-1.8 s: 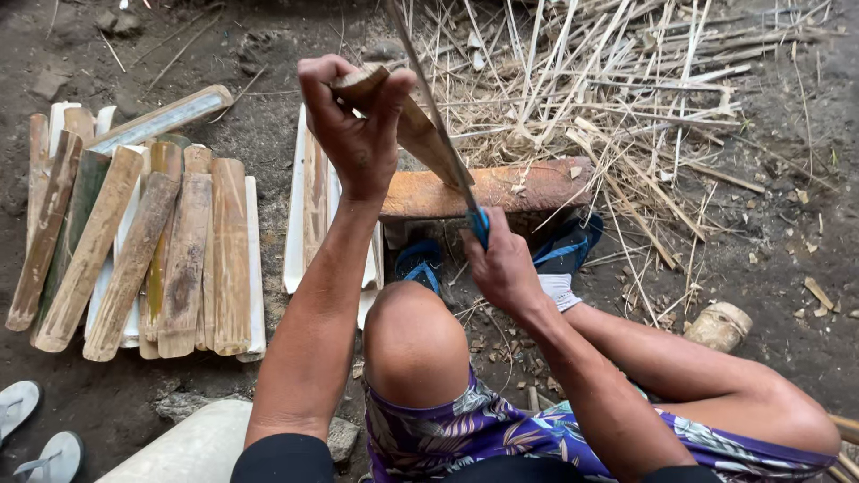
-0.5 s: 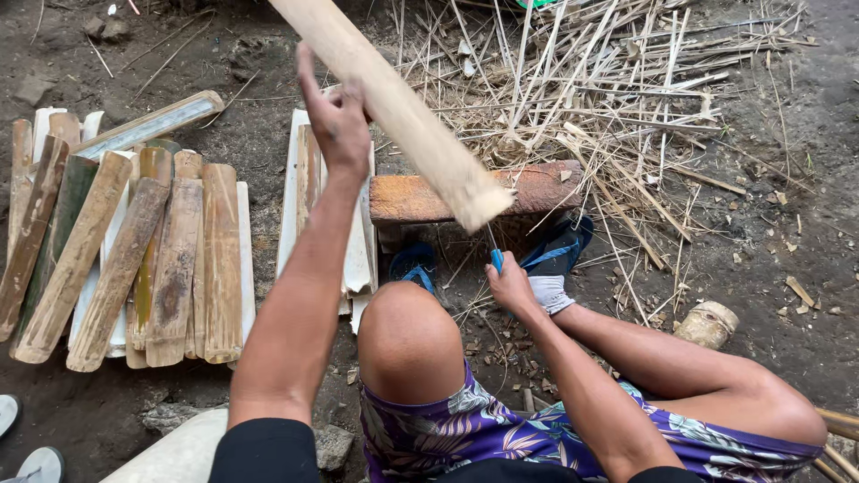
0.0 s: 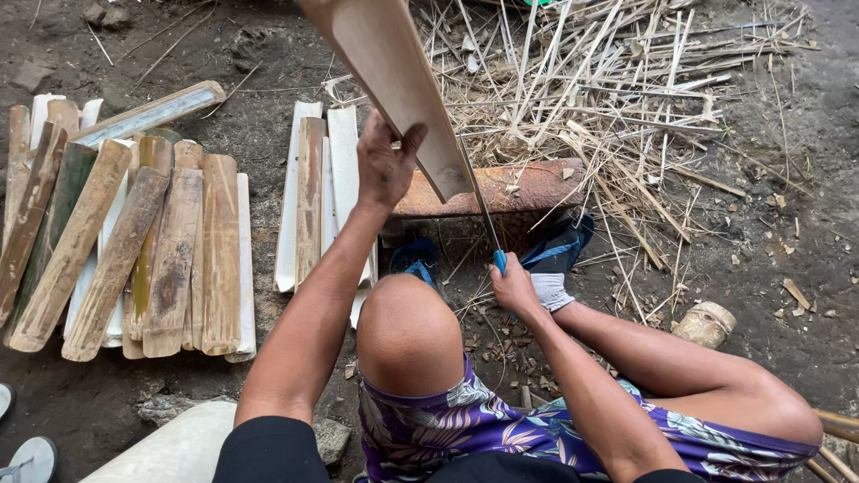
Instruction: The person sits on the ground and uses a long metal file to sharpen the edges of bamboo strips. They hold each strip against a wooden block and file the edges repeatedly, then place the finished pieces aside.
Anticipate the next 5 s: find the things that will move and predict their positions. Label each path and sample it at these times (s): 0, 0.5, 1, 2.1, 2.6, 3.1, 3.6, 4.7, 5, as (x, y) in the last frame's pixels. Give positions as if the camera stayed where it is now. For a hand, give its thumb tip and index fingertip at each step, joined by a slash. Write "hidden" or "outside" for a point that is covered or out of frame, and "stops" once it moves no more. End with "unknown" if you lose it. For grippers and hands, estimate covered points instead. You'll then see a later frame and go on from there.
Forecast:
long machete with blue handle: (481, 204) (437, 134) (434, 141) (438, 136) (448, 156) (430, 167) (473, 210) (441, 194) (430, 143)
tan split bamboo strip: (392, 83) (394, 139) (393, 144) (392, 109) (387, 108) (374, 144) (403, 111) (370, 301) (369, 299)
left hand: (425, 123)/(422, 118) (370, 113)/(403, 90) (353, 116)/(381, 97) (422, 84)/(324, 67) (403, 81)/(316, 68) (397, 138)/(357, 96) (435, 164)/(379, 105) (395, 218)/(412, 235) (394, 215)/(410, 231)
right hand: (493, 265)/(503, 265) (473, 240)/(480, 224) (463, 244)/(472, 235) (461, 229)/(469, 220) (475, 242)/(487, 234) (464, 255)/(472, 244) (493, 273)/(503, 270) (441, 215)/(450, 203) (445, 208)/(452, 198)

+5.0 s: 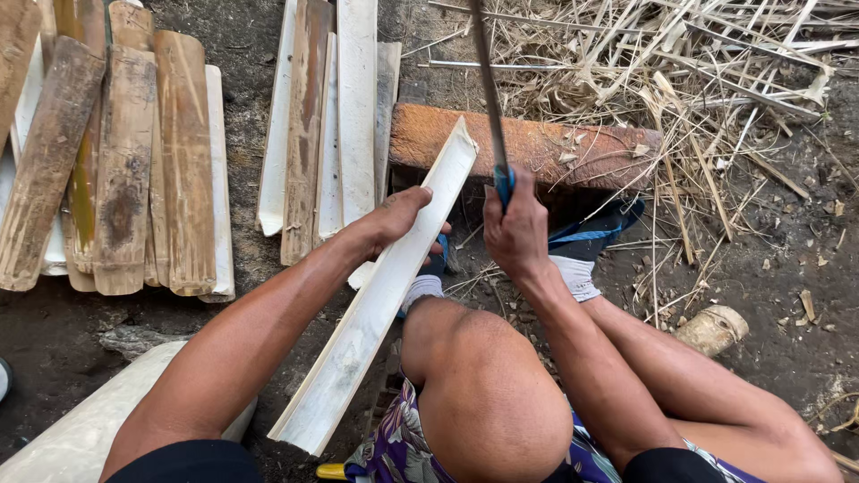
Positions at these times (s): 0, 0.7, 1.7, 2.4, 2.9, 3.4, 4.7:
long machete with blue handle: (490, 101) (477, 117) (489, 122) (461, 143) (543, 131) (518, 111) (497, 108)
tan split bamboo strip: (384, 288) (391, 292) (263, 158) (271, 154) (404, 229) (424, 246) (422, 229)
left hand: (424, 190)/(437, 204) (434, 197)/(439, 208) (404, 160)/(390, 164) (396, 165)/(395, 158) (413, 243)/(422, 206) (443, 253)/(438, 206) (425, 251)/(427, 201)
right hand: (493, 196)/(505, 184) (491, 202)/(506, 193) (500, 227)/(515, 209) (484, 218)/(498, 207) (519, 225)/(532, 218) (498, 205)/(510, 198) (501, 194)/(512, 192)

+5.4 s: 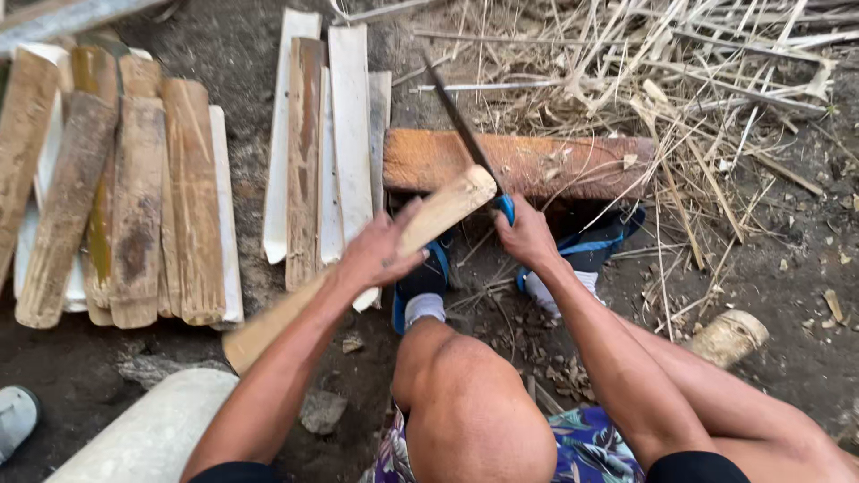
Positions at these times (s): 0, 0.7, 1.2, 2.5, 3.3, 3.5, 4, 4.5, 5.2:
long machete with blue handle: (466, 134) (452, 113) (450, 122) (469, 121) (456, 121) (479, 111) (492, 104) (475, 112) (477, 152)
tan split bamboo strip: (362, 266) (304, 196) (300, 177) (391, 222) (398, 263) (399, 253) (401, 252) (398, 260) (389, 216)
left hand: (419, 260)/(418, 198) (381, 192)/(411, 161) (370, 167)/(417, 155) (426, 247)/(401, 172) (418, 244)/(419, 218) (418, 243)/(421, 219) (419, 246)/(417, 218) (418, 242)/(421, 231) (405, 230)/(379, 185)
right hand: (492, 210)/(503, 203) (501, 194)/(514, 187) (509, 191)/(523, 185) (484, 209)/(495, 207) (479, 205)/(491, 191) (486, 206)/(499, 194) (488, 205)/(498, 196) (482, 215)/(495, 206) (492, 234)/(503, 229)

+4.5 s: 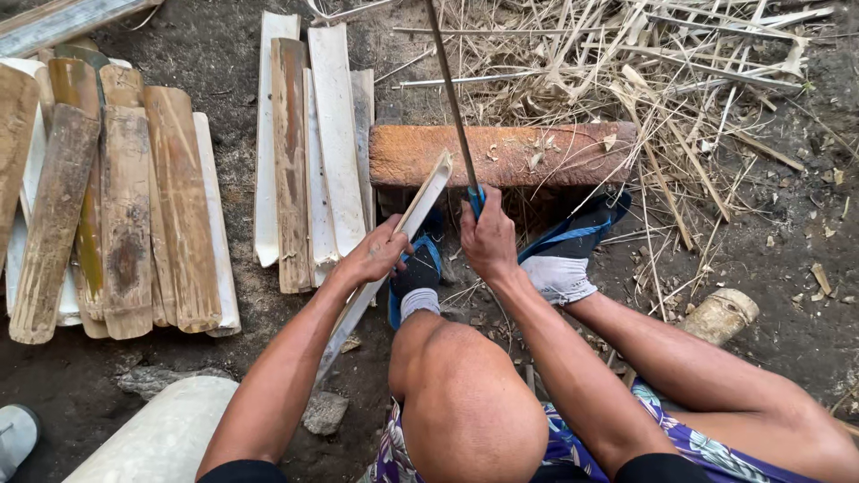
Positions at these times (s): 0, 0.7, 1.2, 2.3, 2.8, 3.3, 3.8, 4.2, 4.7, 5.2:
long machete with blue handle: (454, 105) (460, 145) (520, 165) (481, 89) (462, 122) (451, 103) (460, 111) (458, 106) (452, 105) (478, 99)
tan split bamboo strip: (387, 255) (376, 212) (375, 142) (296, 72) (320, 212) (368, 249) (316, 215) (276, 133) (277, 125) (291, 152)
left hand: (405, 235)/(409, 226) (394, 225)/(363, 180) (380, 230)/(335, 171) (399, 132)/(360, 68) (417, 176)/(389, 123) (441, 199)/(401, 163) (427, 179)/(378, 142) (364, 138)/(329, 128) (361, 130)/(331, 123) (368, 141)/(343, 136)
right hand: (467, 206)/(479, 197) (479, 226)/(490, 220) (507, 222)/(518, 220) (495, 178)/(502, 173) (484, 197)/(497, 189) (474, 180)/(488, 174) (482, 190)/(494, 180) (495, 190)/(507, 179) (498, 184)/(510, 178) (503, 178)/(512, 183)

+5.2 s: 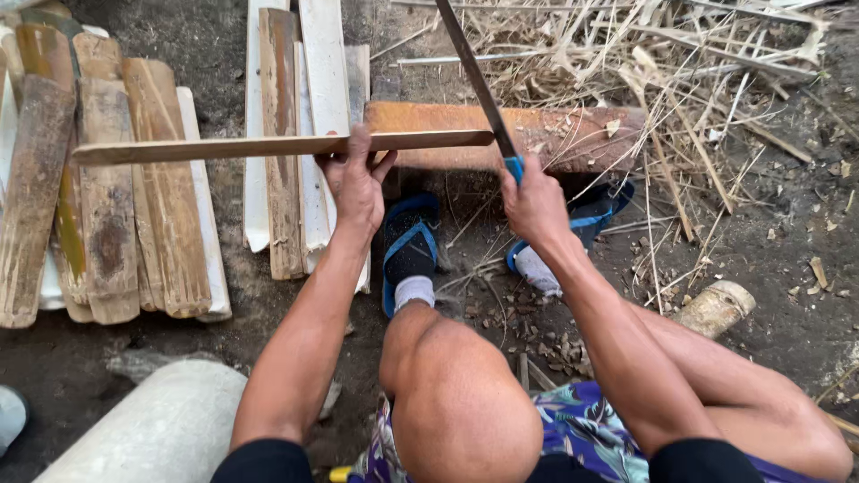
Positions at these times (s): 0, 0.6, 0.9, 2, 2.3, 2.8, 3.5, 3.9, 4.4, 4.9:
long machete with blue handle: (481, 91) (479, 95) (437, 103) (495, 93) (488, 91) (454, 86) (464, 114) (488, 83) (458, 90) (461, 101)
tan split bamboo strip: (285, 145) (315, 200) (342, 202) (400, 238) (399, 234) (397, 233) (390, 235) (389, 228) (387, 225) (352, 225)
left hand: (366, 135)/(339, 127) (347, 171)/(351, 171) (381, 202)/(384, 198) (404, 252)/(411, 192) (403, 254)/(410, 193) (399, 254)/(409, 190) (398, 235)/(406, 202) (391, 228)/(396, 199) (393, 226)/(395, 203) (376, 242)/(344, 180)
right hand: (505, 174)/(514, 180) (483, 191)/(496, 186) (464, 192)/(477, 179) (477, 182)/(492, 170) (478, 183)/(489, 178) (485, 182)/(498, 177) (478, 201)/(490, 197) (474, 179)/(488, 163) (461, 178)/(476, 170) (477, 206)/(489, 198)

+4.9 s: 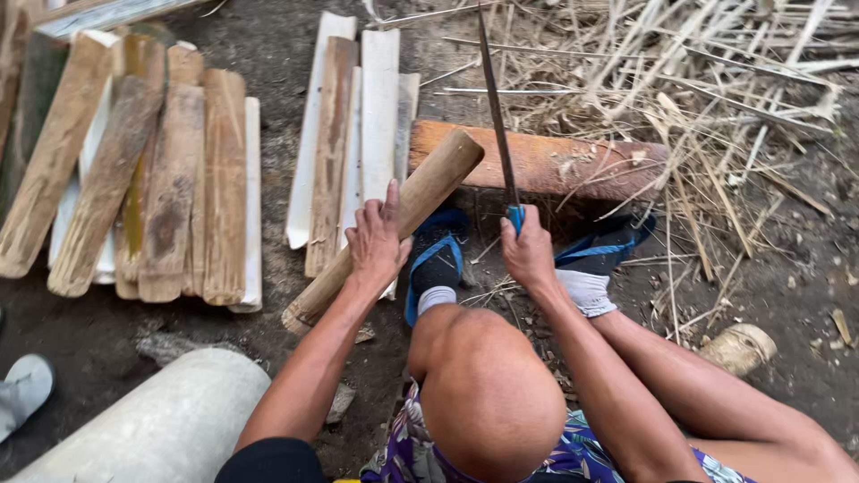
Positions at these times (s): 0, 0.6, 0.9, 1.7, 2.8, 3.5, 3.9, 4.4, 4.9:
long machete with blue handle: (499, 123) (366, 147) (322, 136) (470, 122) (790, 249) (778, 219) (774, 251) (796, 183) (599, 125)
tan split bamboo strip: (387, 228) (256, 227) (84, 183) stops
brown split bamboo strip: (330, 156) (330, 156) (330, 156) (302, 131) (632, 212) (637, 207) (629, 203) (655, 206) (613, 178)
left hand: (407, 244)/(388, 181) (277, 204)/(252, 156) (237, 163)/(178, 126) (322, 177)/(311, 142) (636, 284)/(675, 188) (638, 270)/(664, 183) (637, 272)/(651, 176) unknown
right hand: (505, 219)/(516, 213) (423, 215)/(431, 200) (388, 204)/(396, 190) (494, 240)/(503, 229) (716, 395)/(733, 337) (725, 379)/(763, 350) (742, 388)/(782, 359) (775, 340)/(804, 322) (656, 282)/(679, 271)

